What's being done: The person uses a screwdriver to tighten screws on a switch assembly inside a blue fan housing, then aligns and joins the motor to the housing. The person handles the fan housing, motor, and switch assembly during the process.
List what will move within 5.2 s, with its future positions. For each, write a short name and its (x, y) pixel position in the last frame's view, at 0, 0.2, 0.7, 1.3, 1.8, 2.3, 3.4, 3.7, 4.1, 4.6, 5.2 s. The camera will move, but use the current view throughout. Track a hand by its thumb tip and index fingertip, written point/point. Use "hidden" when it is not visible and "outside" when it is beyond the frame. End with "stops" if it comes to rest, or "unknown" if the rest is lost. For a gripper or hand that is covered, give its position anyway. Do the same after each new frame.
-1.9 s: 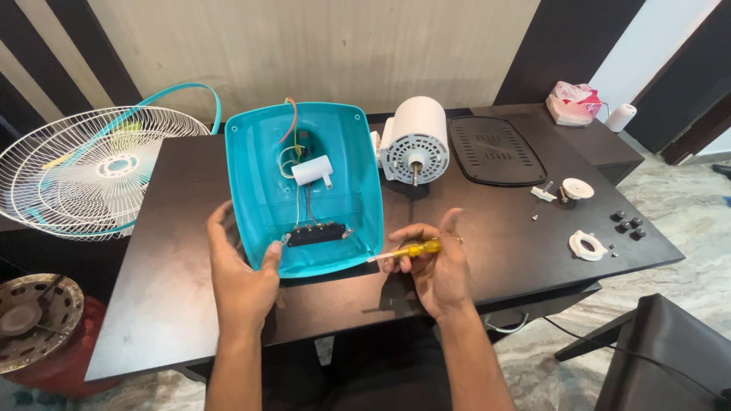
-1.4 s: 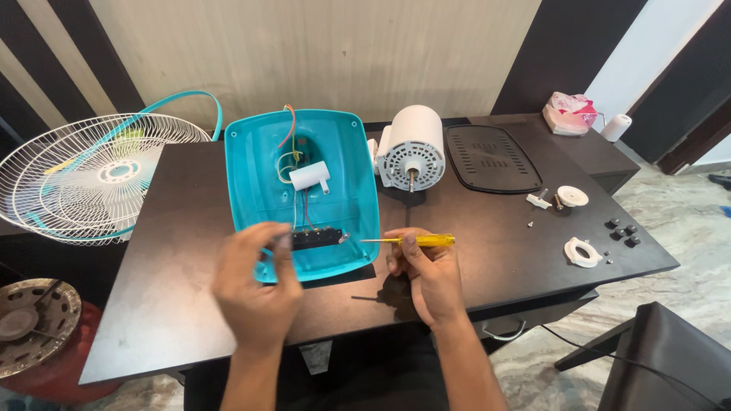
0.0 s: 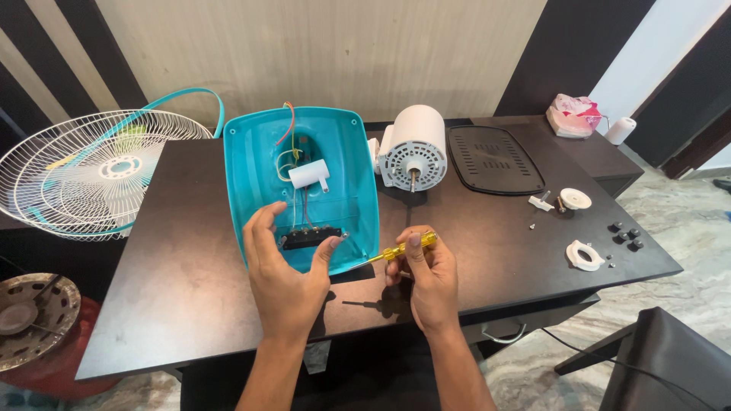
left hand: (339, 240)/(282, 208) (325, 229)/(275, 201) (277, 126)/(262, 124) (282, 161)/(271, 148) (281, 147)/(267, 135) (300, 156)/(295, 142) (299, 163)/(287, 153) (326, 229)/(321, 230) (364, 261)/(356, 269) (339, 246)/(326, 265) (341, 244)/(332, 260)

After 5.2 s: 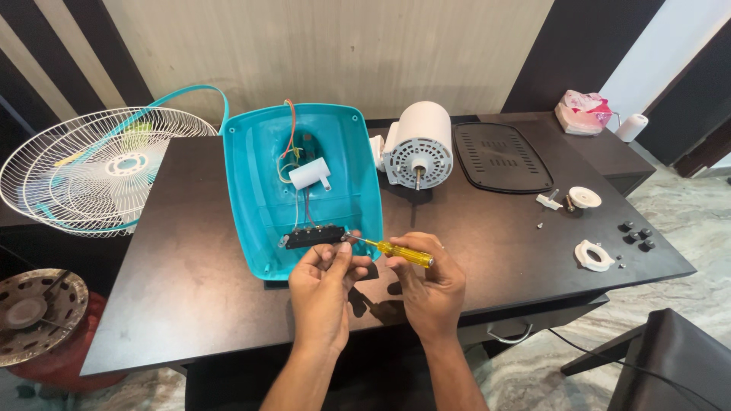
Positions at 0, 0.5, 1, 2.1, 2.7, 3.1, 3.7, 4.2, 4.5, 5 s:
yellow screwdriver: (395, 250) (387, 258) (388, 255) (374, 254) (371, 254) (375, 254) (373, 252) (368, 253) stops
left hand: (344, 243)/(335, 260) (345, 245)/(339, 259) (347, 246)/(333, 245) (330, 252)/(343, 222) (338, 253)/(342, 222) stops
right hand: (387, 260)/(394, 242) (370, 265)/(389, 250) (371, 261)/(391, 249) (356, 263)/(379, 231) (359, 259)/(375, 246) (371, 252)/(380, 247) (371, 254)/(374, 240) (359, 263)/(386, 251) (360, 264)/(383, 257) (379, 260)/(374, 259)

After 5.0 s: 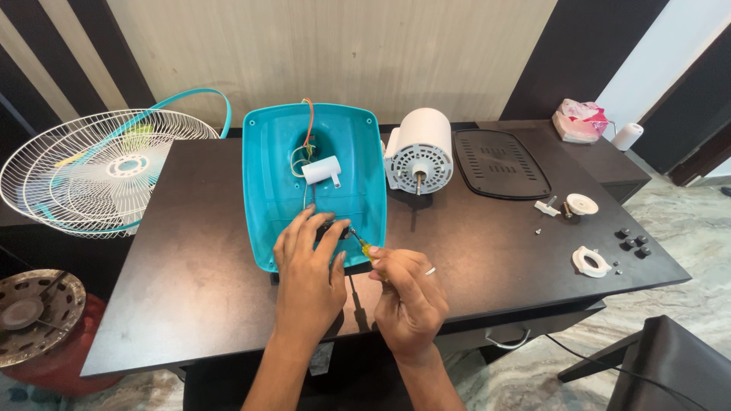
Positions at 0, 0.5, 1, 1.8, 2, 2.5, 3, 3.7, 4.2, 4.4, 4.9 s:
yellow screwdriver: (369, 251) (371, 254) (375, 252) (374, 253) (377, 253) (377, 252) (366, 252) (364, 248) (361, 249) (362, 243) (358, 237)
right hand: (381, 260)/(377, 258) (365, 266)/(375, 254) (376, 255)/(382, 240) (382, 255)/(379, 247) (384, 253)/(387, 243) (368, 259)/(386, 245) (376, 259)/(370, 236) (363, 253)/(373, 240) (351, 258)/(369, 248) (354, 256)/(364, 240) (380, 257)/(365, 239)

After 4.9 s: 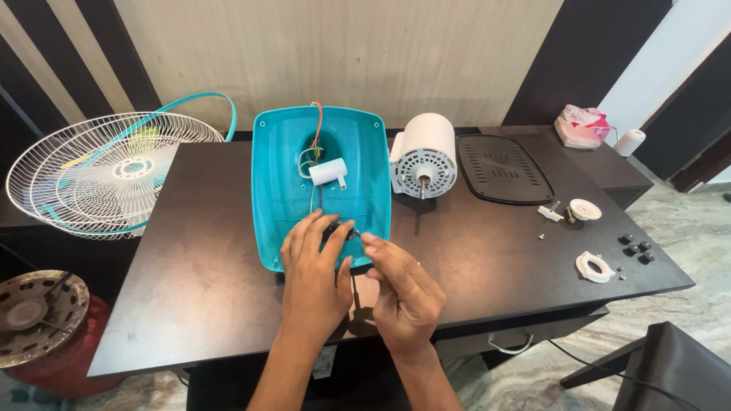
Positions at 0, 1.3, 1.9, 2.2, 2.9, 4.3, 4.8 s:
blue fan housing: (321, 186) (321, 187) (320, 189) (321, 197) stops
yellow screwdriver: (364, 240) (370, 254) (405, 289) (418, 285) (429, 252) (381, 271) (383, 265)
left hand: (348, 262)/(349, 224) (349, 263)/(350, 224) (348, 262)/(349, 225) (350, 262)/(352, 235) (362, 262)/(352, 235) (353, 271)/(358, 239) (359, 272)/(359, 238)
right hand: (386, 260)/(371, 241) (370, 263)/(376, 246) (429, 250)/(421, 252) (456, 245)/(425, 258) (426, 256)/(437, 248) (377, 277)/(379, 253) (380, 273)/(386, 268)

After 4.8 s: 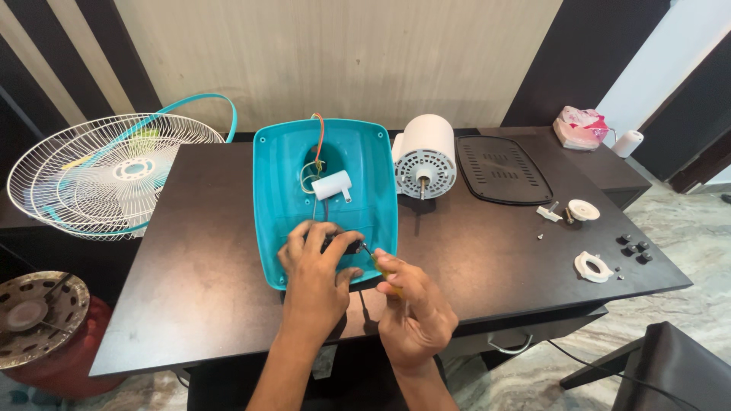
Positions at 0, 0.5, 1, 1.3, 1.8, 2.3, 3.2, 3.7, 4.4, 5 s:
right hand: (380, 275)/(386, 270) (368, 275)/(394, 265) (411, 275)/(396, 257) (405, 274)/(397, 266) (380, 283)/(400, 266) (395, 275)/(408, 259) (394, 270)/(409, 258) (379, 276)/(381, 266) (377, 270)/(397, 260) (384, 263)/(389, 249)

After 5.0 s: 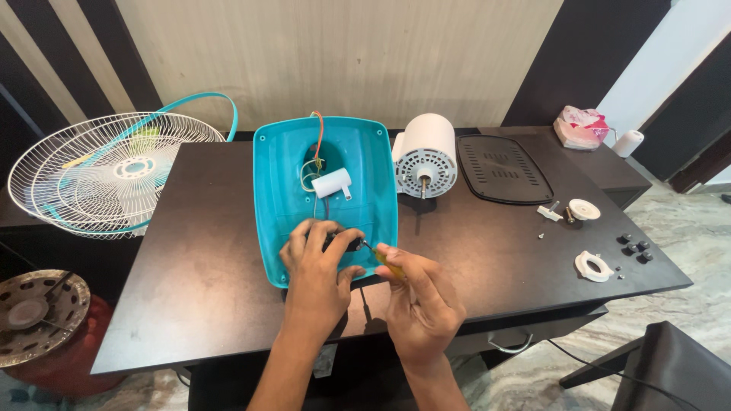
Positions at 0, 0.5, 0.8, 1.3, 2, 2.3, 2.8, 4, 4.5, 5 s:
right hand: (385, 262)/(390, 247) (390, 266)/(398, 246) (391, 266)/(407, 249) (399, 263)/(395, 244) (392, 264)/(404, 251) (387, 268)/(387, 256) (381, 271)/(404, 257) (394, 266)/(408, 253) (386, 270)/(394, 258) (403, 263)/(405, 248)

